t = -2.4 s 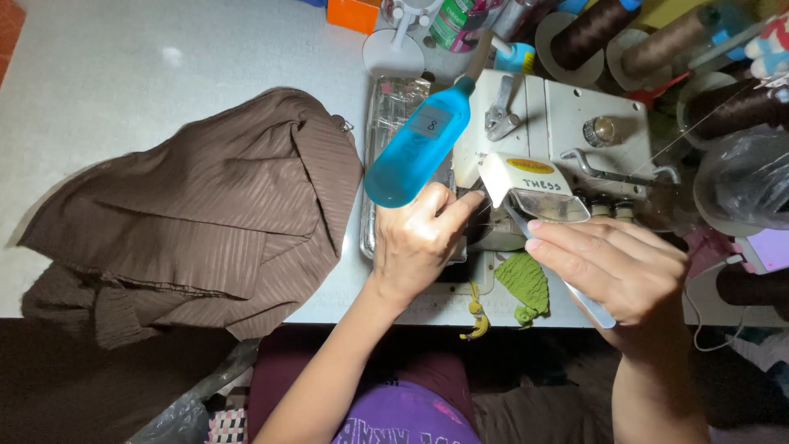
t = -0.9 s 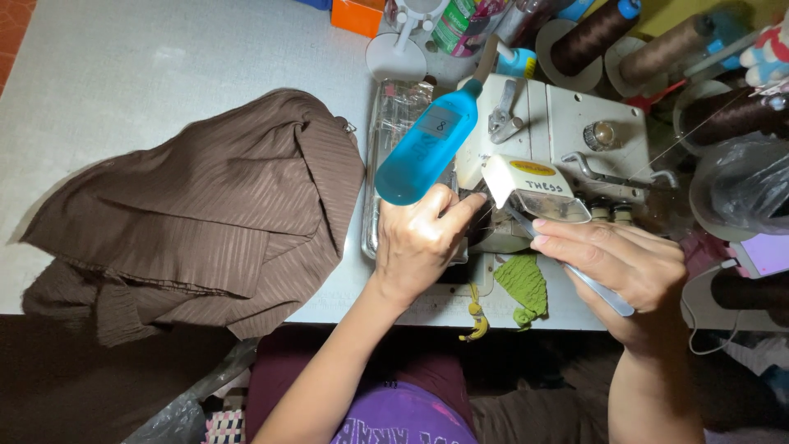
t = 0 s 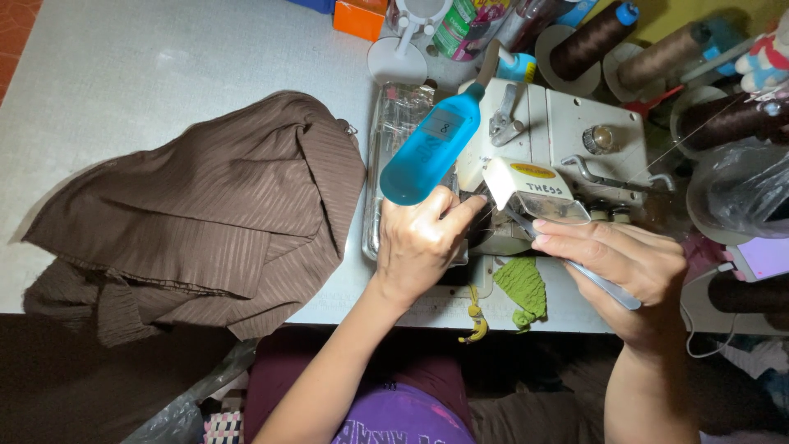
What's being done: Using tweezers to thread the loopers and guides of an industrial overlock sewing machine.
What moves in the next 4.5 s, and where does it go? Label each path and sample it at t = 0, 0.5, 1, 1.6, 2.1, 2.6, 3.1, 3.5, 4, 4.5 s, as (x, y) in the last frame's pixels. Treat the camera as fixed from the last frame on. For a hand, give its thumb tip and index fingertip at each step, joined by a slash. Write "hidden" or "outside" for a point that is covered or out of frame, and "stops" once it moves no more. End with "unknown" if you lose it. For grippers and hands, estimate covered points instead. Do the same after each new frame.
long metal tweezers: (571, 254) (568, 251) (586, 247) (585, 244) (580, 244) (591, 241) (597, 236) (597, 232) (594, 230) (589, 227)
right hand: (552, 239)/(536, 245) (543, 238)/(534, 243) (551, 233)/(553, 234) (549, 233)/(553, 230) (546, 232)/(546, 230) (551, 231)/(560, 230) (555, 226)/(567, 224) (557, 226)/(571, 219) (551, 225)/(566, 214) (547, 224)/(562, 214)

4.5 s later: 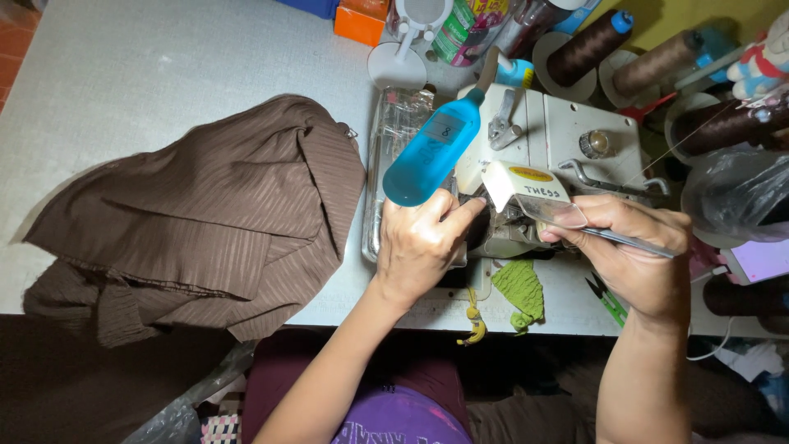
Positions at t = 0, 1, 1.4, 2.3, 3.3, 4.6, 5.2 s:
long metal tweezers: (586, 229) (586, 254) (588, 252) (562, 266) (557, 263) (566, 254) (576, 253)
left hand: (462, 204)/(481, 201) (489, 210)/(467, 225) (483, 211)/(482, 197) (475, 208)/(478, 202) stops
right hand: (545, 226)/(559, 217) (545, 252)/(557, 248) (545, 246)/(561, 243) (551, 254)/(532, 253) (552, 255)/(531, 254) (553, 241)/(536, 246) (558, 236)/(544, 238)

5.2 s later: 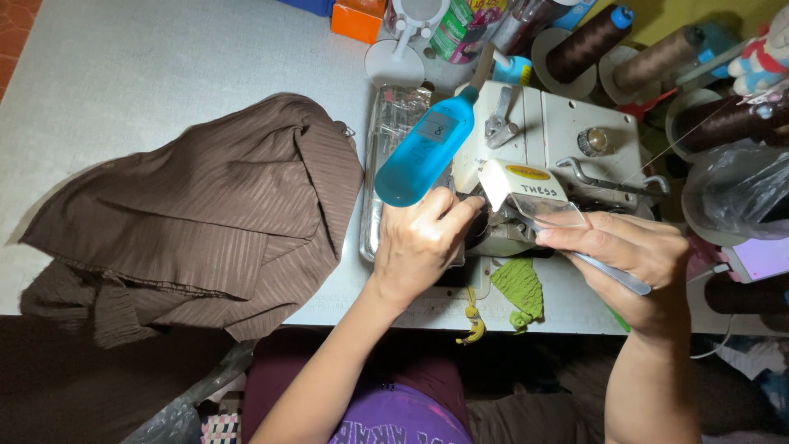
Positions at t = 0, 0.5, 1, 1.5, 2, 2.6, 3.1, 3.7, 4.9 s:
long metal tweezers: (573, 252) (572, 249) (578, 248) (585, 249) (579, 248) (579, 245) (557, 272) (547, 268) (553, 263)
right hand: (555, 234)/(540, 237) (553, 234)/(539, 238) (553, 233)/(547, 235) (559, 236)/(553, 238) (553, 234)/(547, 238) (543, 235)/(549, 234) (525, 246)/(539, 254) (523, 236)/(521, 245) (547, 245)/(523, 250)

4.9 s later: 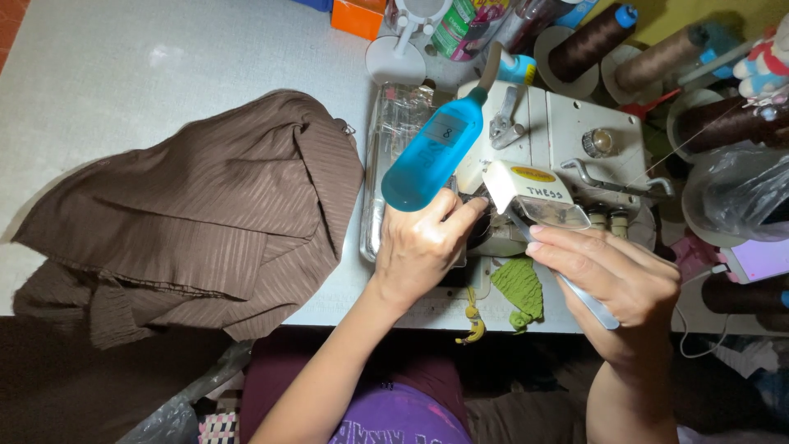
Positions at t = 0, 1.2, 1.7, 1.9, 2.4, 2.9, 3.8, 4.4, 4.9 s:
long metal tweezers: (558, 265) (561, 262) (564, 258) (564, 256) (573, 258) stops
right hand: (552, 247)/(529, 252) (542, 240)/(529, 249) (553, 241)/(532, 248) (549, 236)/(532, 247) (549, 239)/(538, 249) (555, 240)/(539, 247) stops

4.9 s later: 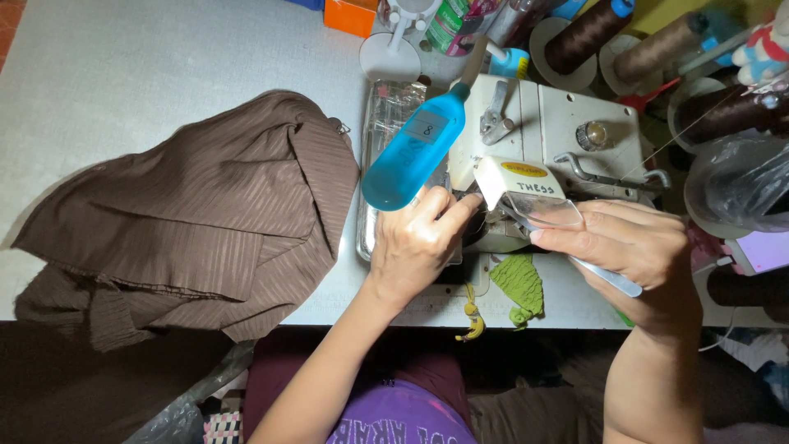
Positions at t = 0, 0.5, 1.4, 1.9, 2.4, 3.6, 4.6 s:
long metal tweezers: (567, 250) (596, 262) (593, 271) (597, 271) (595, 267) (557, 258) (555, 260)
left hand: (459, 201)/(476, 194) (478, 210)/(476, 198) (489, 222)/(483, 211) (474, 210)/(467, 215) (475, 210)/(466, 213) (473, 204)/(474, 200) (472, 204)/(476, 200)
right hand: (545, 234)/(536, 240) (570, 251)/(555, 251) (553, 267)/(559, 264) (553, 266)/(563, 263) (554, 253)/(560, 257) (545, 240)/(527, 247) (539, 242)/(527, 244)

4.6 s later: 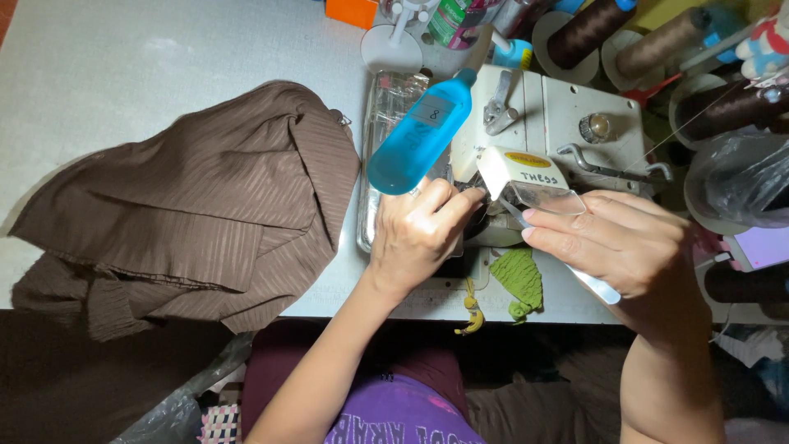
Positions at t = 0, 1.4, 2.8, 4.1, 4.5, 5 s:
long metal tweezers: (557, 250) (552, 252) (581, 243) (597, 232) (604, 231) (595, 226)
right hand: (542, 233)/(530, 235) (539, 232)/(524, 238) (546, 223)/(564, 226) (559, 221)/(576, 218) (560, 219)/(574, 219) (553, 214)/(568, 209)

